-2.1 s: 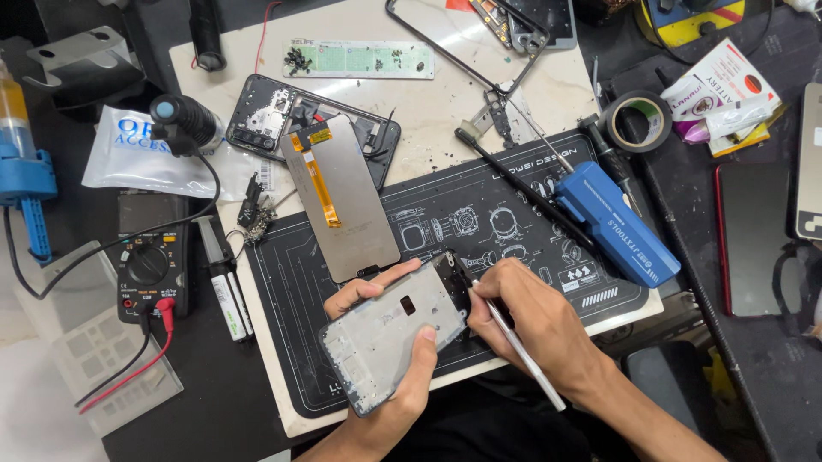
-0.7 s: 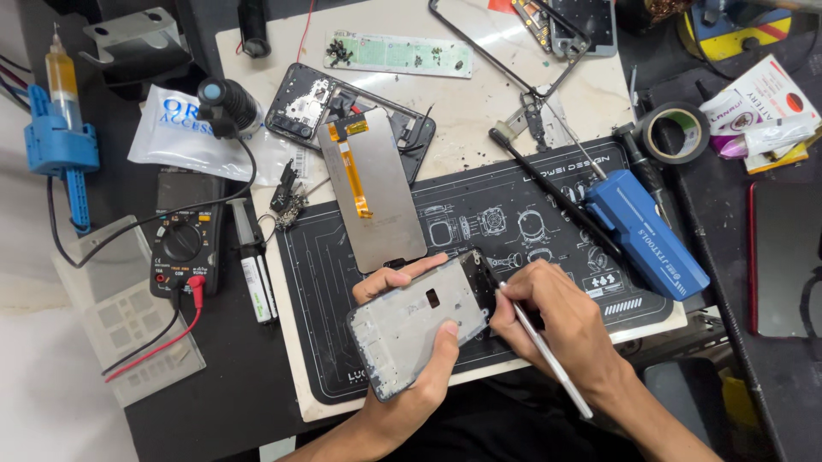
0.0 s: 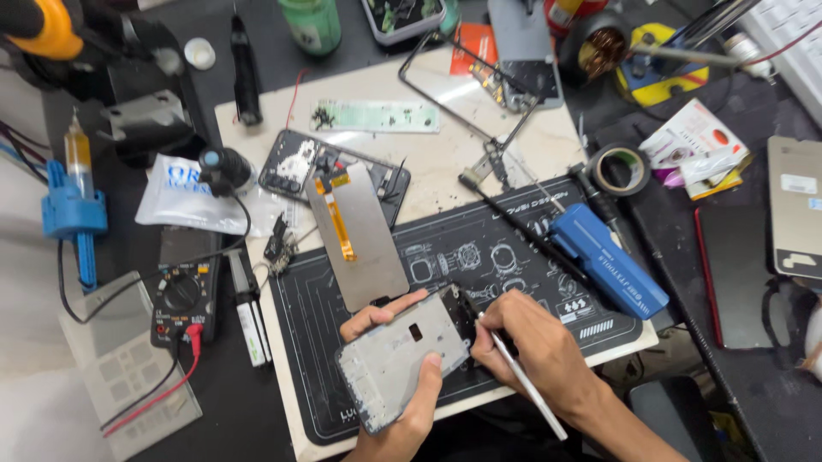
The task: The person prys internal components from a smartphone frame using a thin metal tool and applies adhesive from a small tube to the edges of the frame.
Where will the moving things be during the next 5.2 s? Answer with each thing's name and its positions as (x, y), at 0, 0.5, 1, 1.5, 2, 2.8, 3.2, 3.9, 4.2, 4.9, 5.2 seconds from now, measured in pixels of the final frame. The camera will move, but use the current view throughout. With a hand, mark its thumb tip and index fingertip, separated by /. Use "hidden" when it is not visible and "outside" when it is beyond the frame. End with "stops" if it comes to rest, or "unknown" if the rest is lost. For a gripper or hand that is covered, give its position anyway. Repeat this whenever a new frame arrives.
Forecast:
silver and black smartphone frame: (408, 357) (411, 357) (411, 344) (430, 341) (462, 339) (463, 333) (461, 332) (461, 332) (440, 325) (440, 328) (461, 337)
thin silver precision knife: (521, 376) (525, 372) (524, 372) (528, 372) (545, 360) (545, 366) (542, 363) (539, 352) (540, 350) (543, 345) (536, 355)
left hand: (433, 359)/(392, 317) (446, 381)/(361, 307) (419, 408)/(404, 323) (428, 391)/(431, 313) (450, 390)/(464, 295) (447, 378)/(464, 289) (446, 376)/(459, 290) (447, 380)/(463, 288) (423, 369)/(461, 290) (424, 374)/(463, 294) (446, 384)/(464, 293)
right hand: (476, 333)/(492, 326) (478, 332)/(494, 325) (477, 334)/(493, 327) (482, 332)/(501, 323) (497, 327)/(514, 315) (499, 323)/(513, 315) (496, 321)/(511, 313) (496, 316)/(506, 304) stops

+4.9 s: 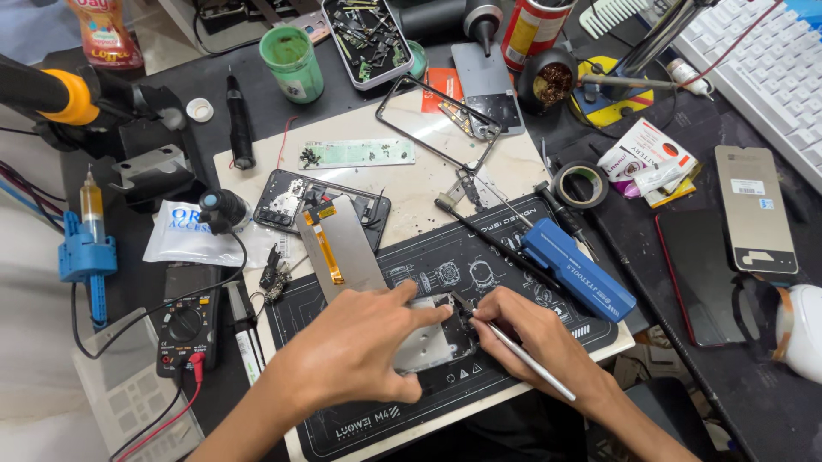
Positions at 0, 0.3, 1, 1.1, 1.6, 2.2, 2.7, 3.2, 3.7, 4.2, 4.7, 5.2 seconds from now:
silver and black smartphone frame: (421, 344) (442, 352) (444, 351) (442, 350) (423, 345) (414, 342) (429, 353) (441, 354) (436, 350) (438, 349) (429, 353) (420, 348)
thin silver precision knife: (523, 355) (518, 366) (518, 373) (515, 371) (521, 360) (519, 353) (516, 365) (514, 373) (517, 378) (511, 369) (517, 365) (518, 359)
left hand: (407, 389)/(442, 311) (430, 398)/(443, 309) (431, 398)/(440, 311) (430, 394)/(438, 310) (412, 390)/(442, 307) (398, 388)/(438, 309) (419, 398)/(443, 311) (431, 398)/(442, 312) (427, 395)/(439, 309) (430, 396)/(440, 310) (421, 396)/(440, 310) (407, 395)/(440, 314)

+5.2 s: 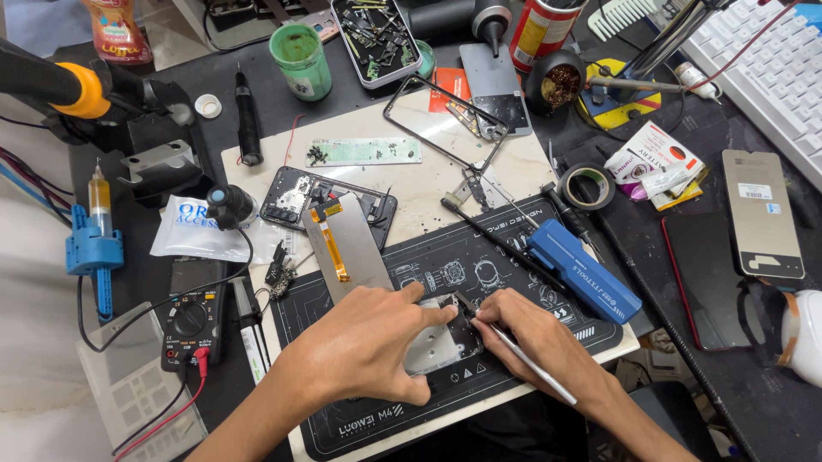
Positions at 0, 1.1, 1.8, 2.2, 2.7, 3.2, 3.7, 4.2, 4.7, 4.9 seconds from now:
silver and black smartphone frame: (426, 344) (447, 357) (444, 355) (441, 351) (427, 343) (424, 343) (426, 345) (432, 342) (441, 343) (441, 343)
thin silver precision knife: (524, 357) (519, 374) (526, 384) (520, 371) (526, 356) (527, 353) (528, 350) (526, 351) (526, 367) (524, 368)
left hand: (413, 390)/(447, 310) (440, 401)/(447, 312) (437, 400)/(447, 309) (434, 400)/(447, 306) (413, 387)/(447, 309) (410, 387)/(444, 311) (410, 389)/(447, 312) (421, 386)/(448, 305) (432, 388)/(447, 300) (434, 390)/(446, 301)
right hand: (477, 332)/(485, 316) (476, 340)/(488, 327) (483, 348)/(496, 337) (478, 337)/(487, 323) (479, 331)/(488, 315) (480, 332)/(488, 316) (479, 332)/(486, 316) (482, 320)/(491, 310) (478, 330)/(491, 321) (478, 330)/(490, 321)

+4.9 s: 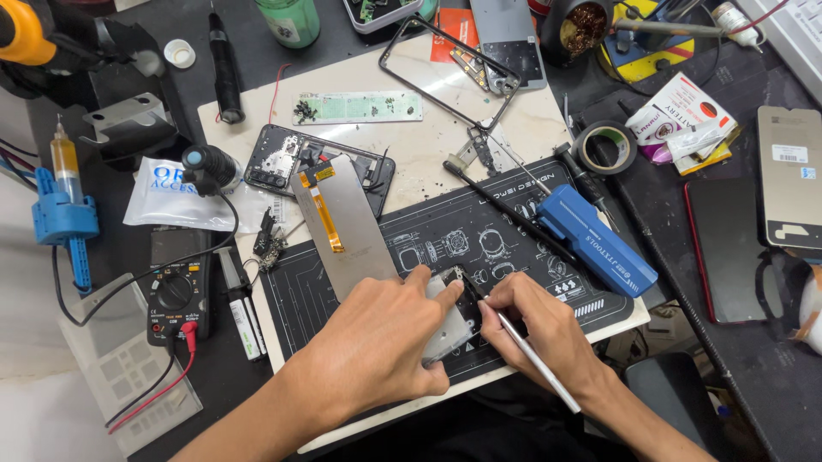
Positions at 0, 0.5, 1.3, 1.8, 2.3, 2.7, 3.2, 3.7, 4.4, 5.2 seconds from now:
silver and black smartphone frame: (444, 329) (449, 336) (436, 339) (445, 341) (442, 340) (444, 340) (439, 341) (438, 338) (442, 335) (454, 310)
thin silver precision knife: (530, 353) (524, 356) (525, 354) (524, 362) (521, 360) (524, 357) (529, 357) (536, 351) (543, 315) (544, 291)
right hand: (482, 313)/(496, 304) (479, 318)/(493, 306) (481, 320)/(493, 309) (480, 322)/(494, 311) (479, 323)/(492, 311) (480, 320)/(492, 308) (483, 323)/(496, 311) (488, 309)/(500, 297) (496, 274)/(484, 262) (484, 264)/(484, 267)

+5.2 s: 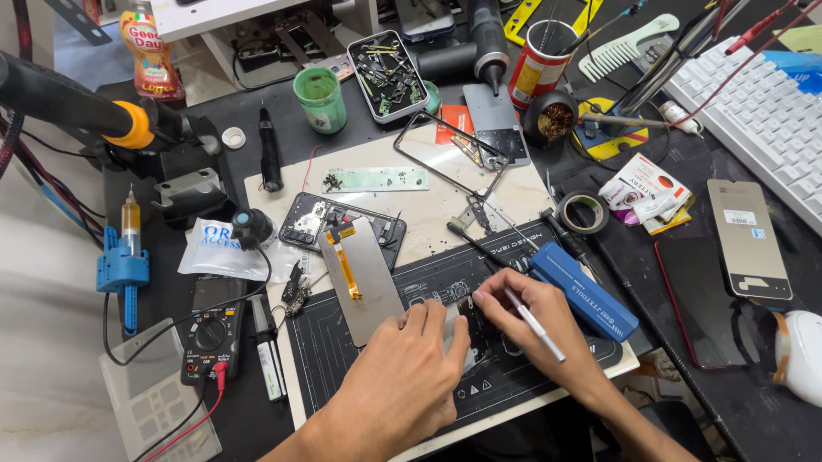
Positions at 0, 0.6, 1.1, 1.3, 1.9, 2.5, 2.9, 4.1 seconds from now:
silver and black smartphone frame: (453, 338) (463, 343) (467, 345) (464, 342) (471, 340) (460, 350) (456, 350) (459, 341)
thin silver precision knife: (533, 322) (512, 353) (521, 345) (527, 338) (550, 316) (579, 315) (579, 314) (524, 380)
left hand: (440, 402)/(450, 320) (437, 404)/(450, 325) (444, 404)/(455, 330) (444, 398)/(449, 332) (453, 406)/(462, 313) (451, 409)/(460, 315) (444, 404)/(447, 322) (447, 385)/(438, 322)
right hand: (479, 299)/(480, 302) (482, 310)/(494, 304) (486, 316)/(499, 305) (493, 306)/(503, 300) (491, 295)/(495, 304) (510, 311)/(500, 306) (545, 275)/(516, 286) (485, 349)/(493, 332)

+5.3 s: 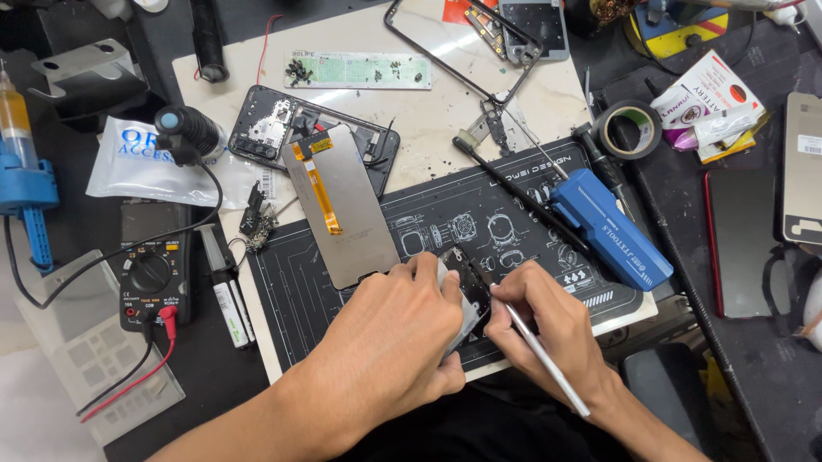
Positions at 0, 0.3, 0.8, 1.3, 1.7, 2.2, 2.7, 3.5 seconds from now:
silver and black smartphone frame: (462, 308) (462, 309) (460, 307) (460, 309) (450, 307) (410, 295) (433, 303) (436, 244)
thin silver precision knife: (538, 349) (528, 351) (535, 345) (526, 343) (522, 331) (534, 306) (544, 284) (573, 259)
left hand: (445, 357)/(437, 279) (445, 355)/(436, 281) (439, 353)/(434, 282) (439, 351)/(429, 284) (431, 354)/(433, 285) (391, 339)/(429, 264) (408, 357)/(452, 277) (487, 341)/(468, 207)
right hand: (494, 307)/(504, 293) (483, 309)/(494, 293) (491, 304)/(500, 287) (480, 306)/(491, 286) (483, 307)/(490, 281) (490, 292)/(484, 273) (488, 267)/(484, 236) (505, 237)/(489, 245)

